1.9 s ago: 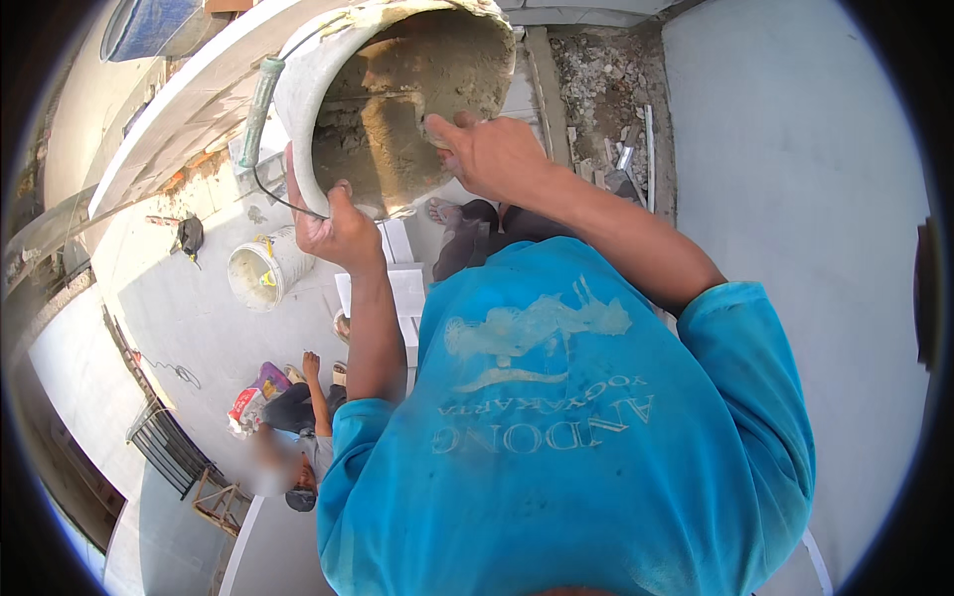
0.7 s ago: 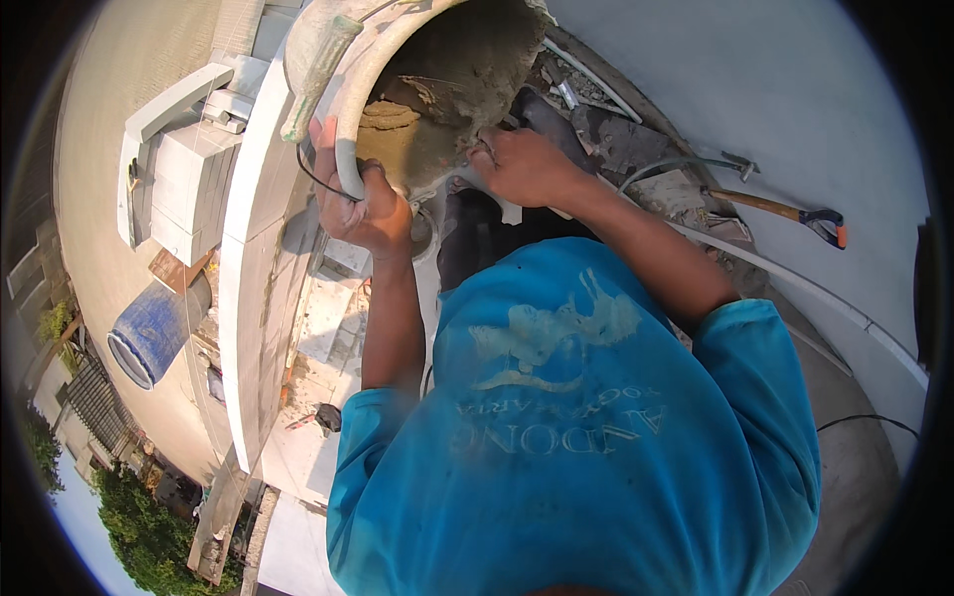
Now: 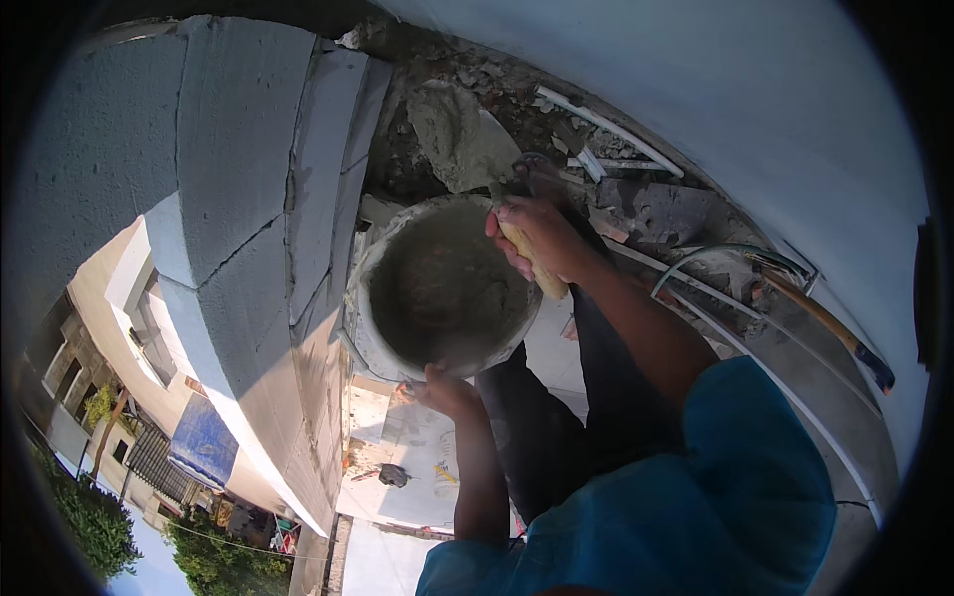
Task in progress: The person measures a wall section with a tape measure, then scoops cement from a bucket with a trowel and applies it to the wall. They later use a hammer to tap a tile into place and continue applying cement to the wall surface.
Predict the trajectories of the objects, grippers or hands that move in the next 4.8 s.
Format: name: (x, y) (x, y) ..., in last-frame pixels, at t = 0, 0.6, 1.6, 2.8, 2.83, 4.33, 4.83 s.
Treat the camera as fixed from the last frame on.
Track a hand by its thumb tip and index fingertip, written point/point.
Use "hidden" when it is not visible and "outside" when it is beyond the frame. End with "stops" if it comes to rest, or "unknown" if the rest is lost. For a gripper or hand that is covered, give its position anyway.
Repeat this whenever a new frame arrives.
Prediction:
white cement bucket with wire handle: (444, 291) (430, 357) (435, 341) (455, 220) (449, 218) (414, 308) (439, 216)
trowel with wooden handle: (492, 186) (393, 87) (409, 90) (467, 254) (466, 251) (326, 82) (487, 195)
left hand: (433, 361)/(432, 358) (416, 407)/(416, 406) (418, 391)/(418, 390) (423, 302)/(403, 284) (421, 301)/(406, 286) (423, 375)/(417, 365) (438, 305)/(414, 279)
right hand: (501, 211)/(496, 233) (377, 100)/(378, 102) (416, 89)/(400, 109) (484, 263)/(491, 278) (482, 260)/(487, 277) (336, 80)/(315, 123) (511, 250)/(510, 214)

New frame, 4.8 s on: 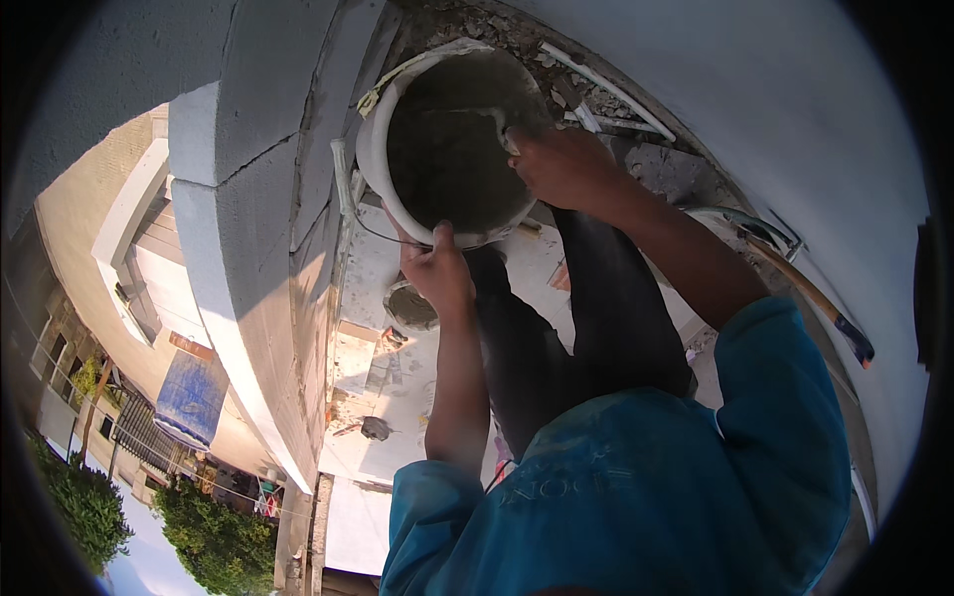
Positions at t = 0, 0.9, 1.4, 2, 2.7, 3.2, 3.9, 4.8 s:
white cement bucket with wire handle: (452, 145) (488, 124) (384, 206) (417, 246) (418, 240) (440, 180) (491, 95) (413, 166)
trowel with wooden handle: (499, 127) (486, 155) (457, 38) (394, 41) (346, 13) (537, 136) (524, 120) (471, 63)
left hand: (447, 228)/(424, 205) (437, 213)/(419, 184) (403, 266)/(395, 257) (412, 307)/(402, 299) (421, 303)/(411, 294) (422, 254)/(411, 244) (444, 179)/(398, 115) (407, 236)/(397, 226)
right hand: (521, 177)/(519, 146) (502, 170)/(487, 182) (411, 66)/(433, 53) (421, 37)/(378, 55) (365, 5)/(322, 52) (540, 166)/(543, 141) (541, 135)/(530, 101) (478, 99)/(452, 88)

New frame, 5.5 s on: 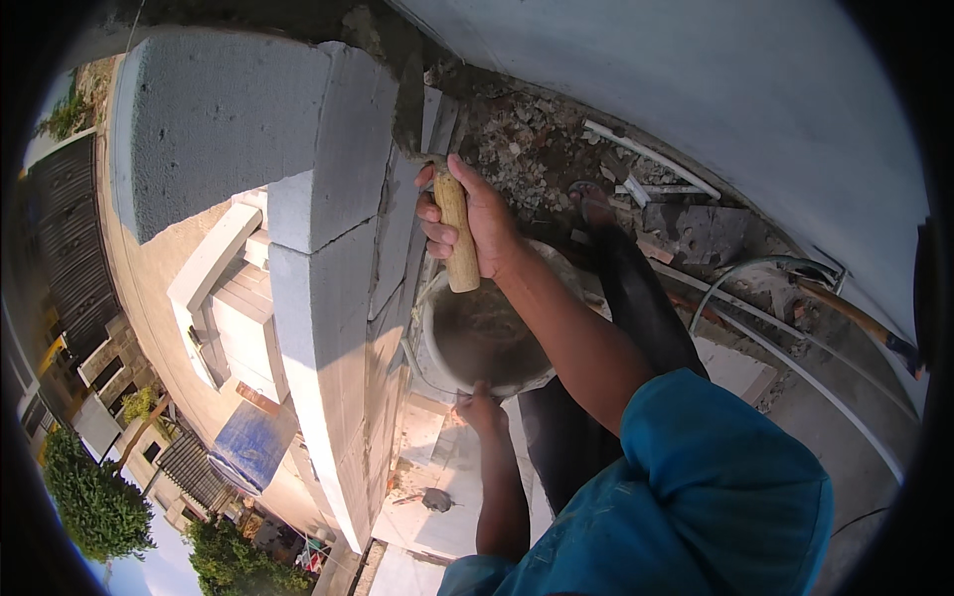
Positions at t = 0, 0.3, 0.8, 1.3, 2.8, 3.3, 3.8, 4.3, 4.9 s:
white cement bucket with wire handle: (484, 331) (481, 330) (496, 329) (494, 323) (512, 200) (527, 191) (527, 190) (524, 210) (507, 313)
trowel with wooden handle: (429, 158) (390, 94) (389, 163) (409, 109) (519, 184) (546, 192) (559, 185) (545, 244) (487, 135)
left hand: (485, 380)/(475, 370) (489, 381)/(479, 369) (493, 381)/(482, 369) (492, 381)/(485, 372) (496, 272)/(484, 260) (486, 266)/(449, 219) (511, 266)/(475, 216) (495, 284)/(483, 267) (489, 360)/(485, 353)
right hand: (458, 153)/(422, 181) (407, 87)/(374, 118) (412, 149)/(389, 193) (425, 106)/(406, 131) (546, 217)/(538, 193) (580, 207)/(558, 188) (569, 222)/(569, 205) (563, 253)/(545, 264) (460, 153)/(476, 136)

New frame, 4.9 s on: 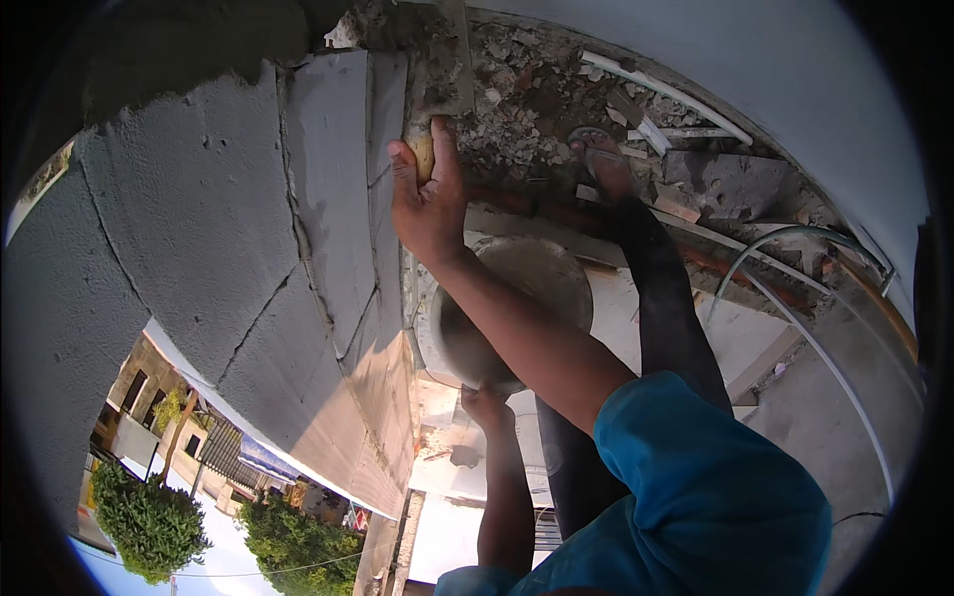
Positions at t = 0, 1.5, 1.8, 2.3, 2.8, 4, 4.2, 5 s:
trowel with wooden handle: (429, 112) (358, 161) (347, 207) (343, 188) (346, 211) (357, 106) (323, 72) (173, 207)
right hand: (390, 151)/(413, 116) (358, 181)/(361, 173) (357, 233)/(356, 225) (319, 225)/(340, 209) (356, 209)/(352, 225) (370, 90)/(345, 129) (337, 60)/(312, 101) (168, 196)/(195, 252)

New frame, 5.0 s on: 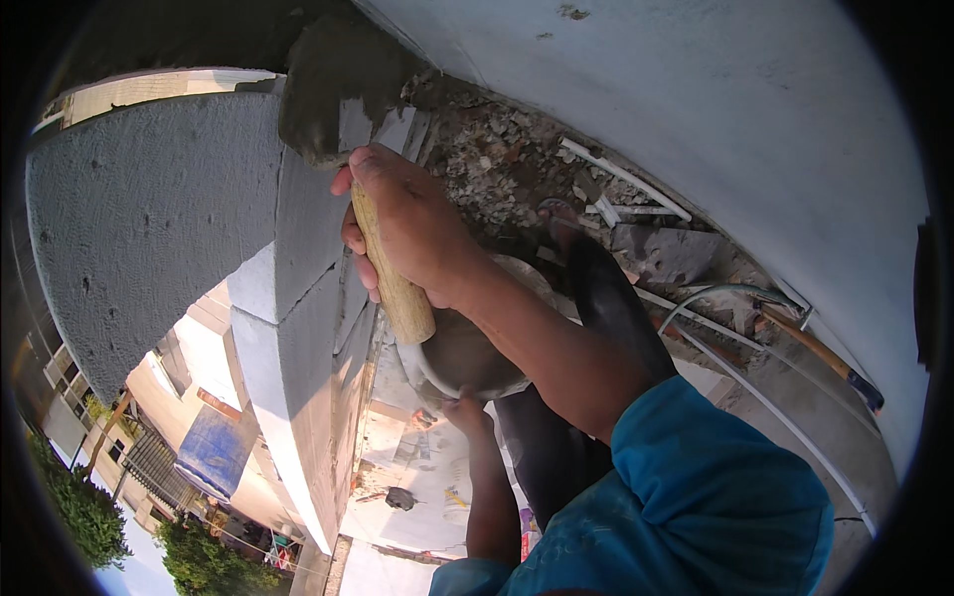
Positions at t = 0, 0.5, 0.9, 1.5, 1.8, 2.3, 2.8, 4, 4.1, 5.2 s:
white cement bucket with wire handle: (470, 340) (480, 330) (471, 334) (420, 424) (448, 405) (448, 398) (454, 408) (478, 418) (479, 417) (518, 210)
trowel with wooden handle: (350, 164) (508, 288) (527, 293) (480, 322) (495, 424) (514, 305) (439, 209) (368, 321) (366, 324) (549, 216)
left hand: (469, 388)/(458, 376) (476, 386)/(465, 376) (471, 398)/(457, 388) (451, 480)/(405, 477) (448, 478)/(427, 467) (450, 453)/(441, 447) (455, 464)/(445, 458) (494, 464)/(489, 459) (496, 463)/(490, 458) (513, 264)/(505, 258)
right hand: (361, 156)/(344, 200) (522, 351)/(517, 314) (555, 318)/(548, 289) (486, 372)/(496, 340) (495, 434)/(517, 438) (492, 339)/(485, 327) (431, 231)/(423, 233) (376, 325)/(372, 347) (374, 330)/(371, 353) (555, 233)/(566, 217)

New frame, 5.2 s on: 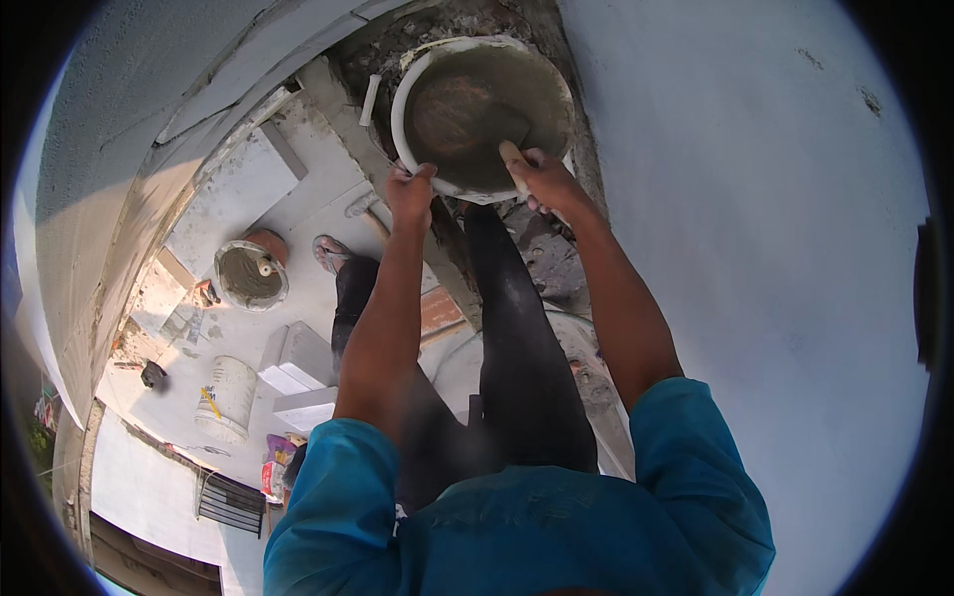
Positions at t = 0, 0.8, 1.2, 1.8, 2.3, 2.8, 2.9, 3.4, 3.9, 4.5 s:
left hand: (430, 167)/(425, 155) (473, 152)/(474, 162) (356, 207)/(375, 186) (332, 406)/(332, 396) (303, 450)/(310, 441) (332, 440)/(344, 438) (316, 450)/(327, 448) (233, 470)/(232, 467) (216, 453)/(219, 439) (232, 409)/(221, 396)
right hand: (511, 168)/(522, 162) (693, 135)/(698, 115) (618, 202)/(630, 174) (436, 266)/(405, 243) (253, 319)/(247, 294) (216, 339)/(208, 320) (213, 347)/(208, 331) (188, 335)/(179, 322) (270, 365)/(278, 358) (290, 262)/(302, 233)

